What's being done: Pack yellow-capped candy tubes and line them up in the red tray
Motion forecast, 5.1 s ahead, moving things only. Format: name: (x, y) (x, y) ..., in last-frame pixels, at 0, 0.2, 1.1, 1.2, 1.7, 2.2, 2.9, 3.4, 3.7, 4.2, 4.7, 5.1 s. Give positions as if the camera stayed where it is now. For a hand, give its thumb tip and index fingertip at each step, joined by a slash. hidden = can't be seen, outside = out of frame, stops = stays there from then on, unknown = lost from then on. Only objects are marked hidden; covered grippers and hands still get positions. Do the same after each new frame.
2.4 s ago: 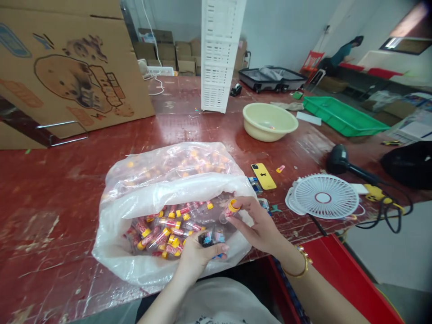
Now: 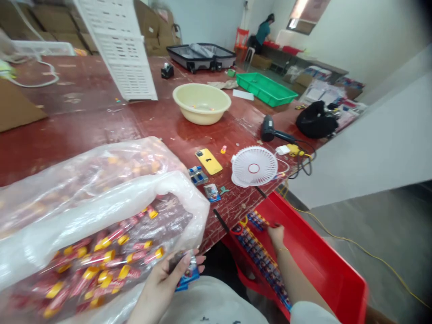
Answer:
yellow-capped candy tube: hidden hidden (148, 236) (149, 228) (144, 251) (155, 256) (163, 253) (184, 249) (269, 225) (268, 232) stops
stack of blue printed sleeves: (186, 268) (148, 280) (101, 296) (108, 294) (126, 284) (136, 283) (139, 273) (166, 266) (189, 265) (187, 267) (110, 295) (112, 289)
left hand: (194, 256)/(197, 255) (158, 267)/(159, 266) (124, 283)/(122, 285) (133, 285)/(127, 281) (148, 274)/(146, 277) (149, 258)/(160, 253) (153, 261)/(159, 259) (182, 262)/(182, 253) (196, 252)/(197, 242) (195, 256)/(195, 249) (125, 272)/(131, 272) (127, 275)/(128, 272)
right hand: (272, 219)/(276, 219) (237, 224)/(241, 220) (135, 247)/(136, 242) (138, 239)/(146, 227) (134, 256)/(146, 243) (143, 304)/(150, 246) (154, 284)/(154, 246) (182, 254)/(196, 238) (272, 221)/(275, 223) (276, 223)/(278, 225) (163, 243)/(154, 243) (139, 239)/(140, 219)

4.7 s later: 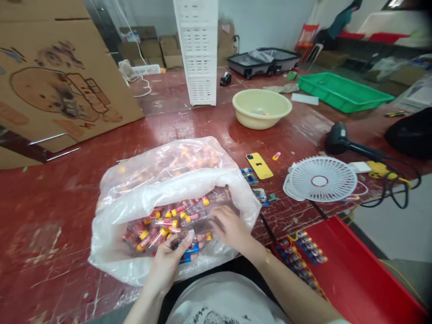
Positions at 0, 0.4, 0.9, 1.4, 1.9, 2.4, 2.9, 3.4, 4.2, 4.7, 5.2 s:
yellow-capped candy tube: hidden (207, 210) (204, 219) (212, 228) (216, 228) (215, 228) (228, 231) (274, 249) (326, 268) stops
yellow-capped candy tube: (204, 238) (204, 238) (204, 238) (204, 238) (204, 238) (204, 238) (204, 238) (204, 238) (204, 238) (205, 235) (222, 206)
stack of blue printed sleeves: (186, 246) (186, 243) (193, 242) (199, 244) (200, 245) (200, 245) (220, 252) (205, 246) (183, 238) (185, 240) (195, 236)
left hand: (196, 234)/(197, 236) (198, 236)/(195, 235) (207, 235)/(206, 231) (206, 225)/(213, 223) (211, 229)/(214, 227) (210, 228)/(213, 225) (227, 237)/(227, 235) unknown
right hand: (218, 224)/(211, 221) (203, 213)/(204, 198) (201, 222)/(203, 211) (206, 249)/(208, 218) (208, 248)/(212, 220) (206, 247)/(212, 219) (233, 231)/(240, 225) unknown

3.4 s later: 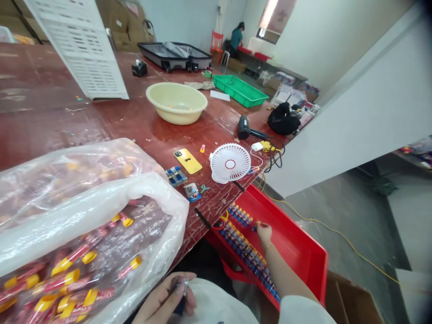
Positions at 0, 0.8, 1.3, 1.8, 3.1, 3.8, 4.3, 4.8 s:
yellow-capped candy tube: (211, 240) (254, 231) stops
yellow-capped candy tube: (130, 267) (130, 267) (125, 273) (115, 237) (127, 267) (151, 261) (259, 230) (258, 230)
stack of blue printed sleeves: (109, 298) (63, 311) (64, 313) (84, 297) (99, 287) (133, 275) (160, 257) (157, 263)

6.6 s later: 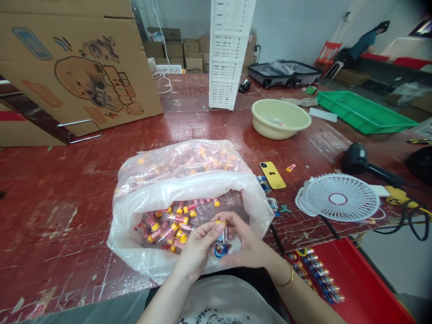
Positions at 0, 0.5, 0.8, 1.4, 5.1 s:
yellow-capped candy tube: (221, 237) (240, 231) (241, 233) (240, 232) hidden
left hand: (223, 225)/(229, 226) (235, 232)/(240, 230) (237, 232)/(242, 231) (239, 235)/(238, 232) unknown
right hand: (217, 261)/(218, 224) (224, 248)/(235, 221) (226, 252)/(236, 224) (228, 252)/(240, 223) (273, 211)/(266, 195)

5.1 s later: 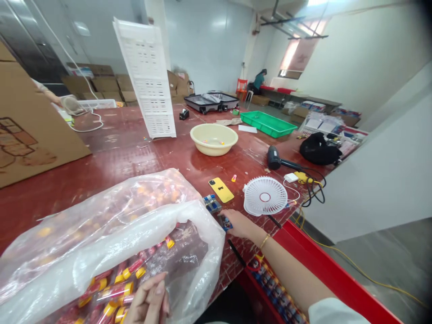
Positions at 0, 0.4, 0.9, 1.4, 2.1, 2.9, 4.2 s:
yellow-capped candy tube: hidden hidden hidden hidden hidden (176, 244) (179, 282)
stack of blue printed sleeves: (225, 221) (225, 220) (225, 220) (229, 219) (180, 302) (134, 318) (157, 298)
right hand: (229, 230)/(218, 216) (227, 226)/(221, 215) (225, 224)/(223, 214) (229, 225)/(229, 212) outside/(172, 291) (176, 249)/(168, 243) outside/(177, 272)

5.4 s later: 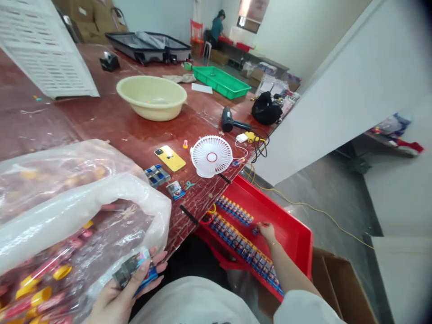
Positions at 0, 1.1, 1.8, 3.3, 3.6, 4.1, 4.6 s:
yellow-capped candy tube: (257, 229) hidden hidden hidden hidden (209, 269) (209, 269)
yellow-capped candy tube: hidden (108, 228) (58, 272) (111, 235) (61, 254) (80, 285) (96, 273)
stack of blue printed sleeves: (137, 271) outside (56, 310) (50, 313) (60, 307) (48, 298) (58, 293)
left hand: (150, 264)/(152, 251) (64, 300)/(75, 295) (91, 289)/(89, 295) (77, 297)/(85, 296) (90, 293)/(92, 293) (68, 272)/(96, 262) (81, 281)/(101, 265)
right hand: (260, 218)/(261, 219) (114, 229)/(101, 220) (55, 271)/(73, 246) (91, 231)/(112, 225) (48, 252)/(61, 245) (80, 323)/(80, 264) (98, 300)/(94, 257)

